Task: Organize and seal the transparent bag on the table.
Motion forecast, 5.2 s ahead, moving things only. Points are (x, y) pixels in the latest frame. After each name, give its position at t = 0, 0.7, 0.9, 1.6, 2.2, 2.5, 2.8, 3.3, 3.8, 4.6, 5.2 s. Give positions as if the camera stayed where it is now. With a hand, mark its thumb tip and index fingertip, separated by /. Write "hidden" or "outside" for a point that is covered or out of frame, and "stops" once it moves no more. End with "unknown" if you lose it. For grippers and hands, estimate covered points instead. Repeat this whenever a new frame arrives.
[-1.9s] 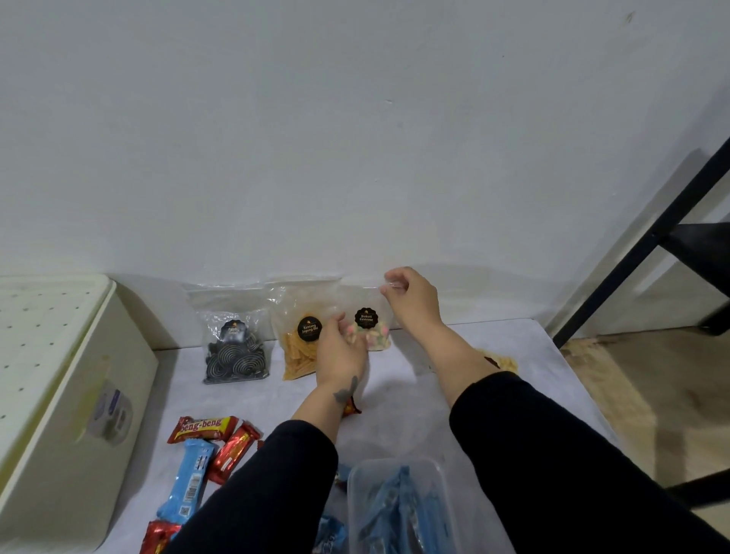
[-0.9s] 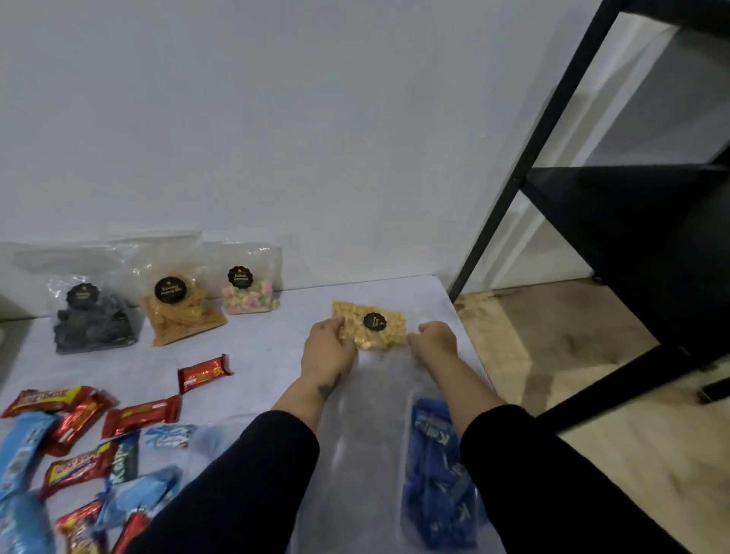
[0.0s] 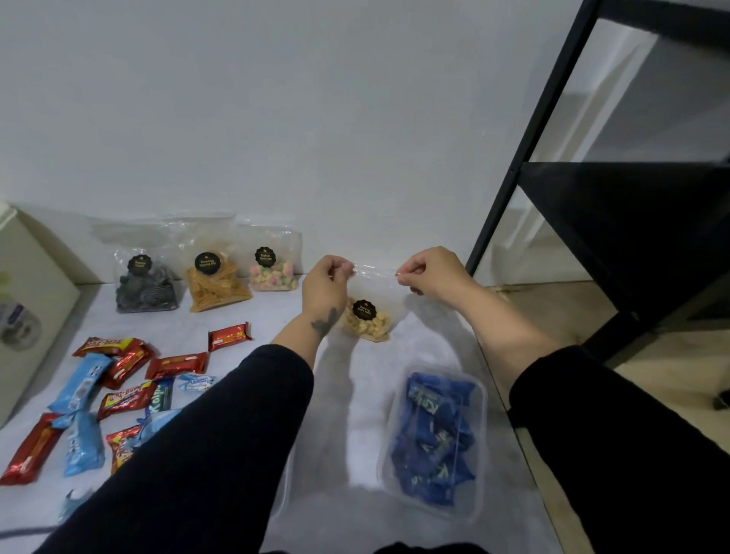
clear bag of small yellow snacks: (368, 311) (375, 310) (374, 309) (373, 313) (366, 312) (354, 311) (353, 310) (358, 304) (357, 302) (332, 278) (326, 272)
left hand: (347, 263)/(351, 268) (357, 261)/(363, 264) (357, 259)/(362, 264) (357, 263)/(362, 269) (350, 264)/(355, 268) (336, 262)/(341, 268) (333, 262)/(340, 267) (342, 246)/(339, 264) (345, 258)/(355, 269) (315, 236)/(321, 238) (272, 291)/(275, 276)
right hand: (399, 277)/(396, 277) (405, 271)/(401, 277) (397, 270)/(395, 272) (379, 271)/(376, 272) (353, 264)/(360, 269) (368, 270)/(360, 270) (370, 273)/(366, 270) (379, 271)/(369, 265) (377, 260)/(369, 269) (347, 292)/(347, 269) (327, 297)/(334, 277)

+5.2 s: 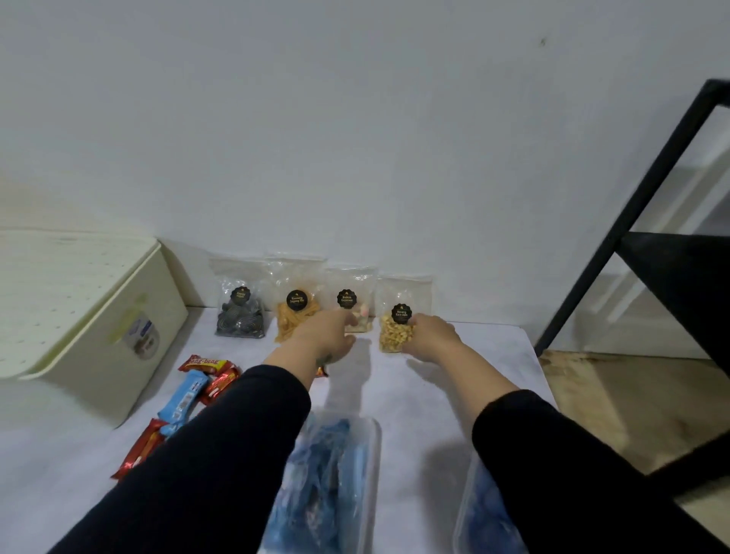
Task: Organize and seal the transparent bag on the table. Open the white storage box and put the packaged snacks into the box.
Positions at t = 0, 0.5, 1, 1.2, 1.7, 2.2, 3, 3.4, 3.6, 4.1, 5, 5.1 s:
white perforated box lid: (51, 291) (51, 291) (51, 291) (47, 296) (97, 309) (79, 296) outside outside outside outside outside outside
left hand: (353, 333)/(356, 318) (118, 355)/(133, 329) outside outside outside outside outside outside outside outside (138, 394)/(158, 356) (178, 367)/(184, 330)
right hand: (404, 345)/(410, 325) (211, 371)/(238, 343) (25, 340)/(77, 312) (41, 288)/(110, 262) (127, 264)/(152, 262) (111, 255)/(118, 255) outside outside/(19, 495) outside/(59, 480) (0, 507)/(79, 473) (168, 404)/(206, 371) (218, 375)/(247, 346)

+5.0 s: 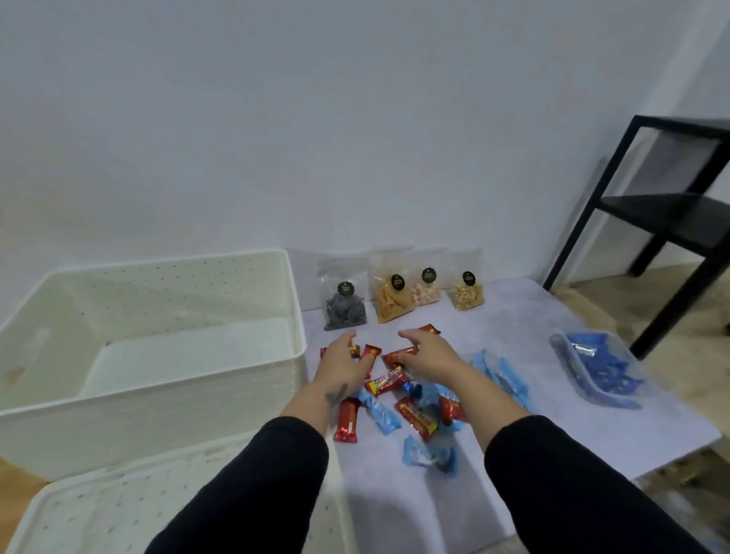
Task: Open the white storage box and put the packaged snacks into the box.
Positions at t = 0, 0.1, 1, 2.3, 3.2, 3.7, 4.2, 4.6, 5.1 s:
clear bag of dark cookies: (344, 298) (344, 298) (351, 293) (129, 325) (118, 337) stops
clear bag of orange chips: (394, 290) (394, 290) (390, 286) (197, 323) (187, 332) (178, 327) stops
left hand: (373, 354)/(354, 331) (370, 337)/(346, 314) (348, 313)/(334, 275) (111, 349)/(105, 300) (159, 296)/(160, 287) (348, 301)/(347, 294) (445, 305)/(436, 281) (440, 294)/(425, 272) (426, 301)/(422, 266)
right hand: (397, 356)/(399, 332) (407, 332)/(408, 311) (398, 302)/(400, 265) (197, 332)/(198, 298) (218, 299)/(219, 279) (416, 311)/(413, 290) (520, 320)/(510, 302) (486, 291)/(480, 267) (483, 292)/(468, 266)

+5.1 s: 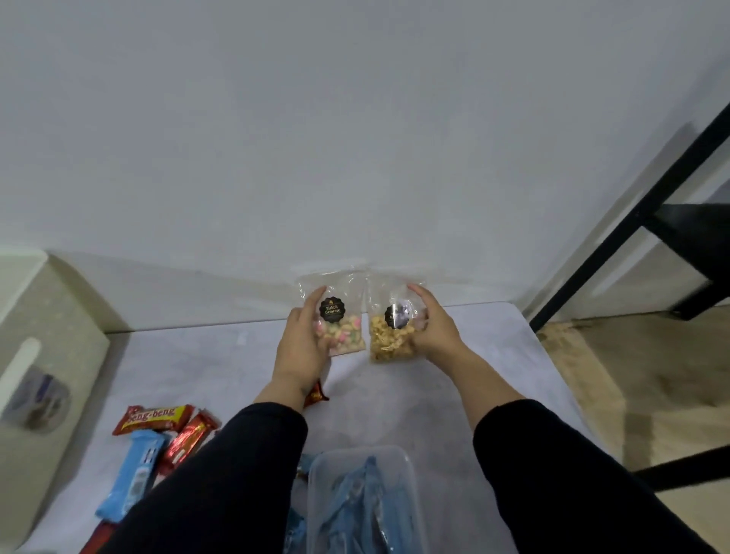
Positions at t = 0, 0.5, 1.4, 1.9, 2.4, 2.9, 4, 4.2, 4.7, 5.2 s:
clear bag of small yellow snacks: (395, 323) (338, 291) outside (20, 336) (2, 343) hidden hidden hidden hidden outside
clear bag of pastel candies: (336, 318) (235, 311) outside outside outside hidden outside stops
clear tub of light blue packets: (365, 508) (365, 508) (365, 508) (365, 508) (365, 508) hidden (362, 517) (371, 515) (399, 545) outside
clear tub of dark blue packets: (567, 439) (567, 439) (567, 439) (567, 439) (567, 439) (567, 439) (532, 459) (530, 460) (466, 430) (400, 491)
left hand: (321, 343)/(324, 286) (212, 356)/(192, 265) outside outside outside outside outside/(308, 523) outside/(319, 518) outside outside/(343, 510)
right hand: (418, 338)/(406, 289) (380, 316)/(360, 231) outside outside outside outside outside/(621, 527) outside/(618, 523) outside/(560, 494) outside/(458, 509)

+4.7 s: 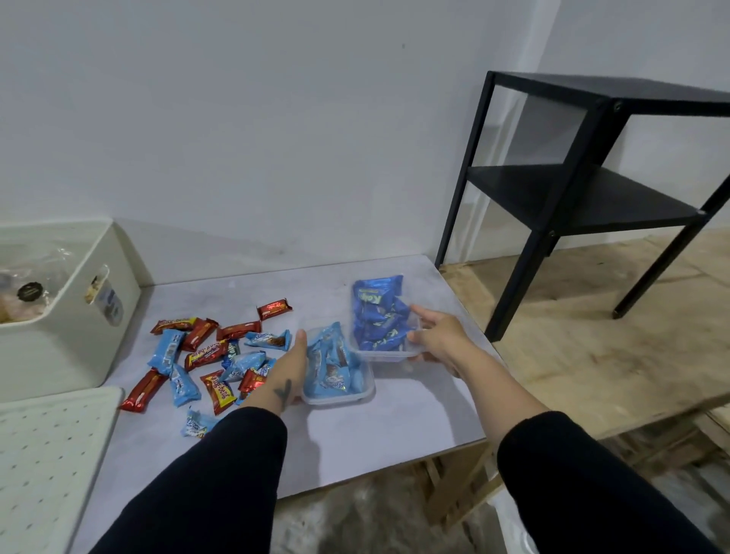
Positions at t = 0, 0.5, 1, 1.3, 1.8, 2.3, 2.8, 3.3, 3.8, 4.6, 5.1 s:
clear tub of light blue packets: (335, 368) (339, 394) (299, 362) (179, 303) outside hidden hidden hidden hidden hidden hidden
clear tub of dark blue packets: (382, 316) (333, 347) (290, 312) (153, 246) outside outside (16, 308) (28, 308) (39, 305) stops
handful of red and light blue snack bars: (185, 352) (185, 352) (185, 352) (185, 352) (185, 352) (185, 352) (185, 352) (185, 352) (185, 352) (189, 352) (205, 352)
handful of light blue and red-yellow snack bars: (237, 379) (237, 379) (237, 379) (237, 379) hidden hidden hidden hidden hidden (251, 383) (274, 373)
left hand: (303, 329)/(324, 356) (324, 345)/(293, 322) (281, 310)/(251, 284) (147, 246)/(107, 215) outside outside (2, 328)/outside (10, 324)/(1, 287) (47, 262)/(59, 242) (194, 400)/(213, 337) (206, 369)/(212, 353)
right hand: (409, 337)/(411, 305) (350, 340)/(356, 316) (303, 310)/(322, 274) (177, 246)/(208, 203) outside/(1, 196) (27, 317)/(62, 268) (36, 320)/(71, 291) (59, 278)/(77, 243) (97, 270)/(125, 259) (195, 404)/(227, 345) (245, 386)/(248, 369)

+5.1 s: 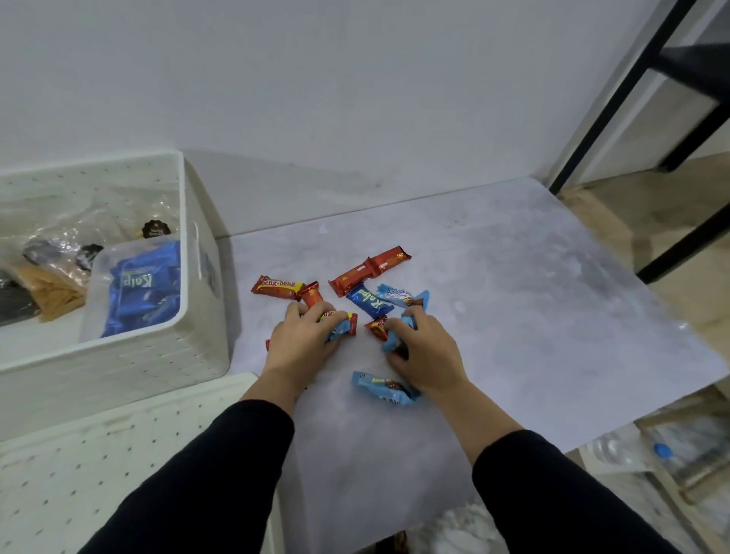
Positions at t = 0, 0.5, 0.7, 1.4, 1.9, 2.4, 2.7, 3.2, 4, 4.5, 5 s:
handful of red and light blue snack bars: (325, 318) (302, 249) (222, 187) outside outside outside outside outside outside outside hidden
handful of light blue and red-yellow snack bars: (394, 331) (379, 254) (316, 193) outside (57, 333) (57, 333) (57, 333) (57, 333) (57, 333) (57, 333) hidden
handful of red snack bars: (277, 288) (277, 288) (277, 288) (277, 288) (277, 288) (277, 288) (277, 288) (277, 288) (323, 264) (317, 238) (0, 148)
handful of dark blue, light blue and red snack bars: (371, 300) (371, 300) (371, 300) (371, 300) (371, 300) (371, 300) (371, 300) (371, 300) (378, 278) (376, 250) (60, 147)
left hand: (338, 339)/(340, 321) (320, 270)/(321, 243) (238, 207)/(235, 172) outside outside (174, 236)/(195, 216) (318, 329)/(333, 301) (322, 331)/(305, 291) (336, 277)/(341, 261) (321, 254)/(325, 235) outside
right hand: (390, 356)/(389, 336) (376, 270)/(375, 243) (310, 213)/(303, 171) outside outside (203, 252)/(221, 231) (322, 342)/(334, 322) (351, 342)/(378, 297) (382, 285)/(380, 282) (382, 279)/(380, 256) (112, 177)/(66, 125)

